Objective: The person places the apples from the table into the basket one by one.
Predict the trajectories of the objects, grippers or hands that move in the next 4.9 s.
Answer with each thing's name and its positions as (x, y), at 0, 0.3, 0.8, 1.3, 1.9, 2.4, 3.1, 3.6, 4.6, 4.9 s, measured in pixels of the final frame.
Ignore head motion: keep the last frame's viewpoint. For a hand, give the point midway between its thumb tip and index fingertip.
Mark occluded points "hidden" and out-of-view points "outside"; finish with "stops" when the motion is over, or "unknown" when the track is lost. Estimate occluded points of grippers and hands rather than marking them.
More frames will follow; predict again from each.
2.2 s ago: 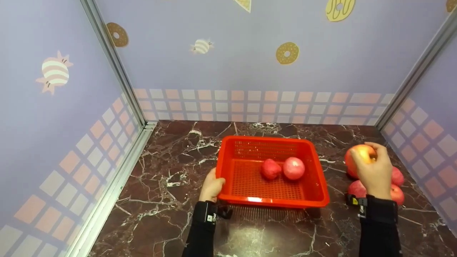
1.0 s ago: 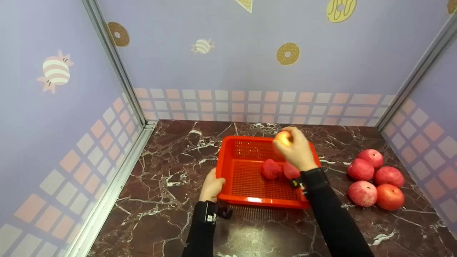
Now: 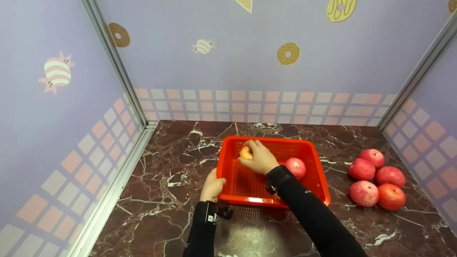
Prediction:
yellow-red apple: (248, 154) (246, 160) (247, 164) (251, 166) (253, 165) stops
right hand: (239, 150) (238, 157) (239, 162) (242, 163) (245, 161) (245, 161) (246, 152) (258, 142) (314, 130) (326, 131)

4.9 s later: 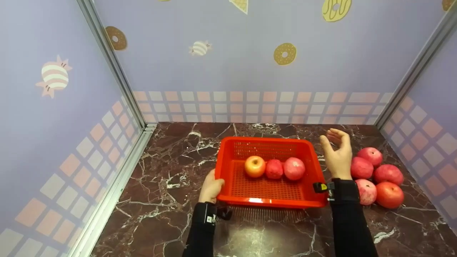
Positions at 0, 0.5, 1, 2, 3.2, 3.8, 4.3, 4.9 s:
mottled pink apple: (364, 192) (364, 192) (364, 192) (364, 192) (355, 190) stops
right hand: (323, 131) (341, 137) (358, 149) (364, 169) (348, 177) (347, 178) (348, 177) (352, 175)

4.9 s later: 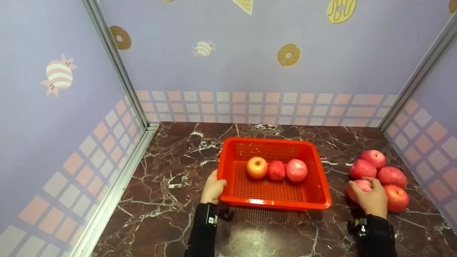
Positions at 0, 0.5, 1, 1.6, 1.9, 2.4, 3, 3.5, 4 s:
mottled pink apple: (361, 191) (361, 185) (357, 179) (350, 167) (339, 156) (312, 145) (282, 145) (257, 151) (240, 164)
right hand: (355, 177) (358, 171) (352, 165) (345, 152) (332, 143) (305, 133) (273, 135) (247, 143) (230, 161)

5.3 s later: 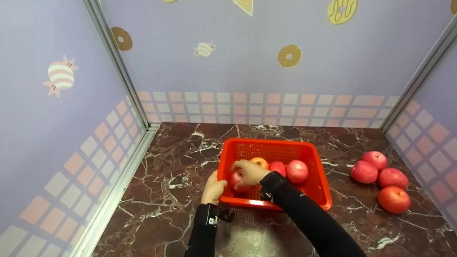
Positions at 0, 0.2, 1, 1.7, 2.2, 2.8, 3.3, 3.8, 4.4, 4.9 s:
right hand: (232, 177) (232, 177) (231, 169) (240, 156) (263, 144) (297, 139) (315, 139) (330, 141) (350, 148) (366, 159)

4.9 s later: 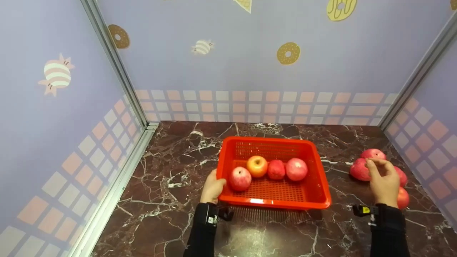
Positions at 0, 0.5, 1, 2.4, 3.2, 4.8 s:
orange-red apple: (398, 198) (398, 198) (398, 198) (389, 196) (388, 198) (386, 201)
right hand: (365, 157) (375, 168) (379, 176) (379, 184) (381, 185) (382, 187)

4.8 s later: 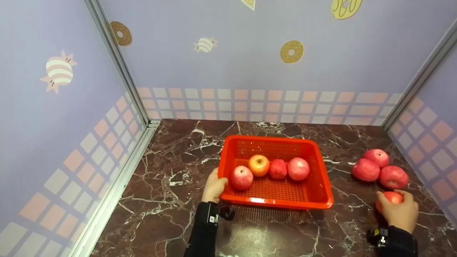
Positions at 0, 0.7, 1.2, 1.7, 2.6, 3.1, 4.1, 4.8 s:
orange-red apple: (390, 203) (369, 190) (352, 181) (325, 176) (301, 185) (299, 187) stops

